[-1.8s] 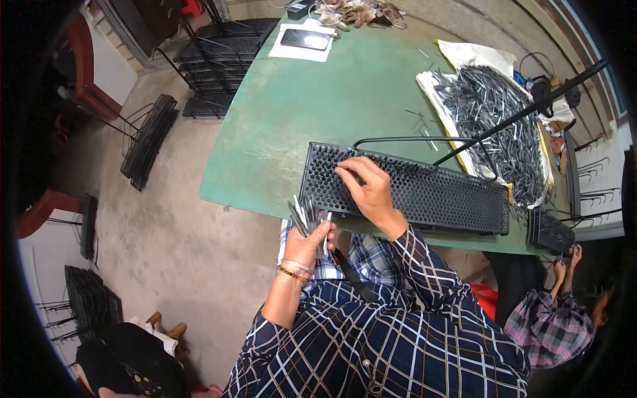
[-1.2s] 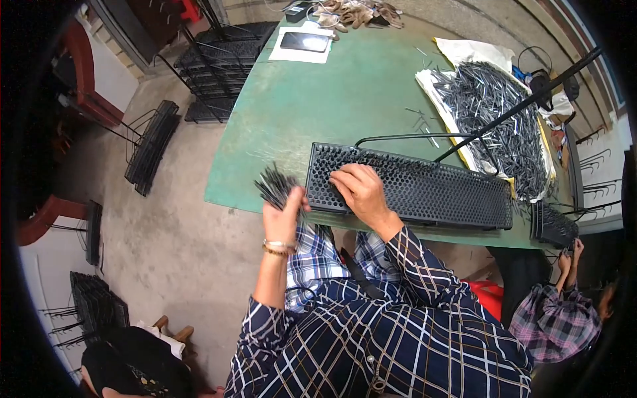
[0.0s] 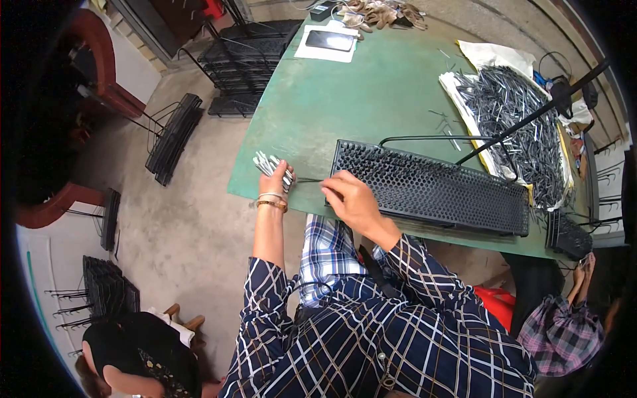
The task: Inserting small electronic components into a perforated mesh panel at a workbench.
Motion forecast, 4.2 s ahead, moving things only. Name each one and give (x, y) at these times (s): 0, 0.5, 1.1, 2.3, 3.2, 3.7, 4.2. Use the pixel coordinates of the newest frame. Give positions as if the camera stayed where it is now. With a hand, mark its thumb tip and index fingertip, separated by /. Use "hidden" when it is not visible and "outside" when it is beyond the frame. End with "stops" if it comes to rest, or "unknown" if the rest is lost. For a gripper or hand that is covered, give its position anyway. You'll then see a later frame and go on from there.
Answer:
bundle of thin metal pins: (275, 169) (265, 172) (288, 214) (344, 246) (353, 233) (359, 225) (357, 224)
thin metal pin: (311, 180) (332, 182) (359, 184) hidden hidden hidden hidden
left hand: (285, 161)/(284, 164) (277, 165)/(273, 166) (290, 201)/(295, 198) (354, 247)/(358, 244) (368, 230)/(371, 228) (373, 223)/(375, 223) (372, 223)/(373, 223)
right hand: (327, 191)/(326, 184) (298, 187)/(299, 187) (359, 168)/(355, 158) (374, 171)/(376, 163) (369, 216)/(368, 217) (383, 166)/(383, 160) (374, 178)/(376, 172)

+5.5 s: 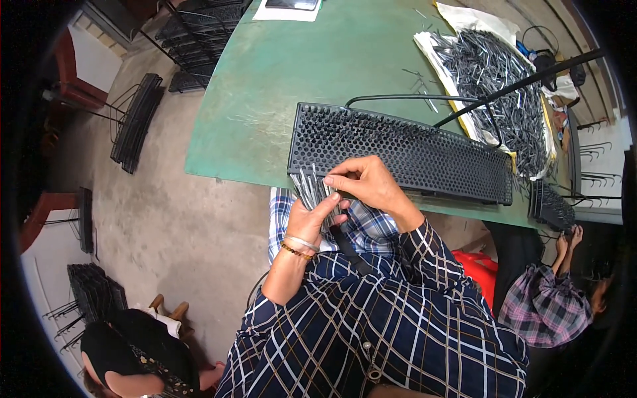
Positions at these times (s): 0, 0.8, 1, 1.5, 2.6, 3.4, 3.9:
bundle of thin metal pins: (317, 196) (296, 194) (296, 194) (291, 195) (300, 195) stops
left hand: (336, 195)/(338, 188) (314, 191)/(316, 190) (314, 191)/(315, 191) (309, 189)/(307, 186) (317, 193)/(319, 189) stops
right hand: (330, 179)/(330, 177) (301, 131)/(302, 123) (299, 144)/(300, 137) (302, 167)/(304, 160) (319, 135)/(321, 128) (317, 147)/(319, 141) (316, 142)/(316, 133)

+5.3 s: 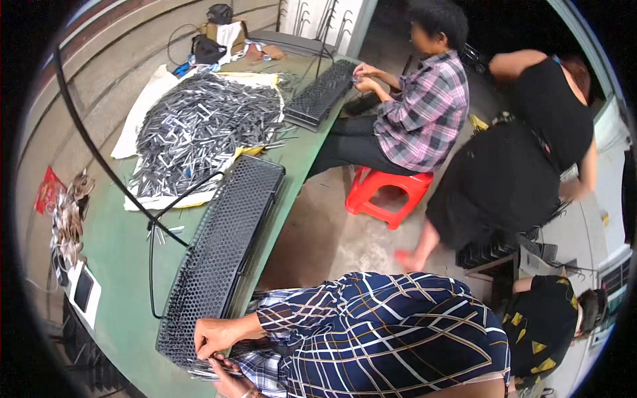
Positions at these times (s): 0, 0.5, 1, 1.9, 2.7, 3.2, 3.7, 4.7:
bundle of thin metal pins: (207, 371) (210, 370) (217, 372) (224, 381) outside (208, 396) (236, 380) (220, 358)
left hand: (211, 358)/(223, 356) (214, 351)/(222, 351) (222, 358)/(229, 358) (223, 367)/(232, 364) (227, 391)/(235, 387) (204, 385)/(211, 381) (237, 371)/(240, 365) (223, 348)/(228, 343)
right hand: (202, 356)/(204, 357) (206, 351)/(208, 352) (216, 358)/(219, 358) (219, 362)/(231, 366) (273, 388)/(276, 382) (242, 379)/(250, 384) (260, 364)/(266, 360) (180, 321)/(178, 319)

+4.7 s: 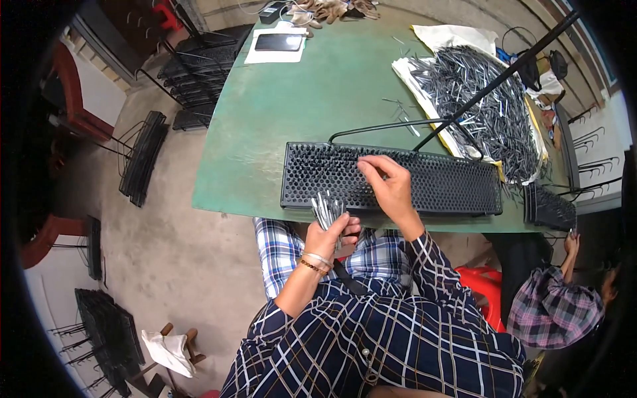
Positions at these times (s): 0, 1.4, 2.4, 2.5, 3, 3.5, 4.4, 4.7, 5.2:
bundle of thin metal pins: (328, 213) (331, 217) (329, 215) (330, 215) (329, 215) (331, 215) (333, 214) (339, 215) (342, 218)
thin metal pin: hidden hidden hidden hidden (340, 208) (348, 197) hidden hidden hidden
right hand: (365, 166)/(363, 162) (352, 165)/(352, 158) (337, 177)/(338, 168) (336, 181)/(336, 171) (345, 205)/(345, 203) (354, 183)/(350, 181) (345, 184)/(345, 177) (352, 186)/(351, 190) (360, 163)/(361, 157)

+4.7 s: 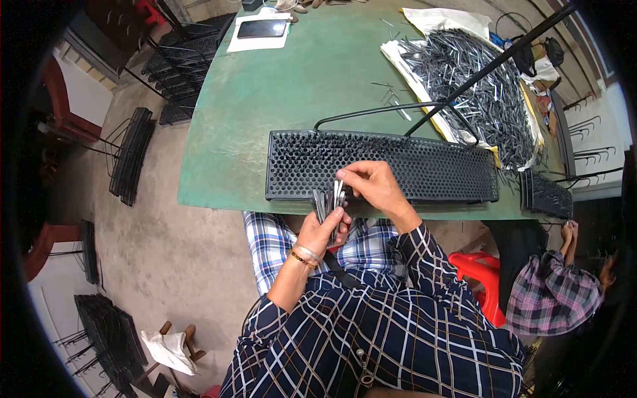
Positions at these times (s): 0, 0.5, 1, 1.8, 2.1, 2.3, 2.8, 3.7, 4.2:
thin metal pin: hidden hidden hidden (359, 162) (347, 154) hidden hidden hidden hidden
right hand: (341, 175)/(340, 179) (349, 149)/(350, 143) (339, 158)/(341, 151) (362, 145)/(362, 149) (354, 148)/(354, 145) (348, 151)/(350, 147) (347, 152)/(349, 148) (341, 157)/(344, 149) (342, 159)/(345, 154)

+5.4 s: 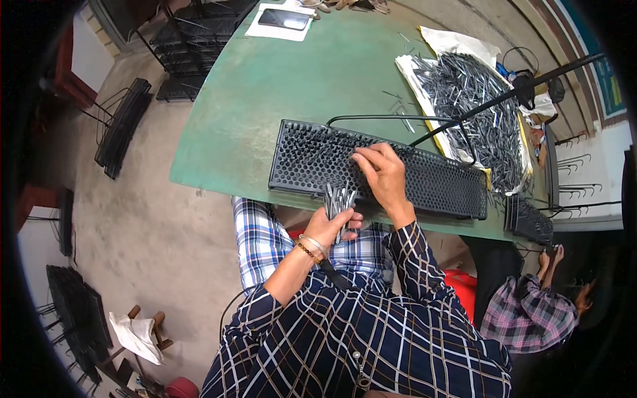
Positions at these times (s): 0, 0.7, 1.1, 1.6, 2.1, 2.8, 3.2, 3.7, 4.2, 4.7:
right hand: (361, 156)/(363, 150) (368, 178)/(364, 178) (372, 149)/(372, 141) (363, 158)/(364, 152) (387, 147)/(384, 151) (372, 152)/(373, 149) (375, 152)/(377, 148) stops

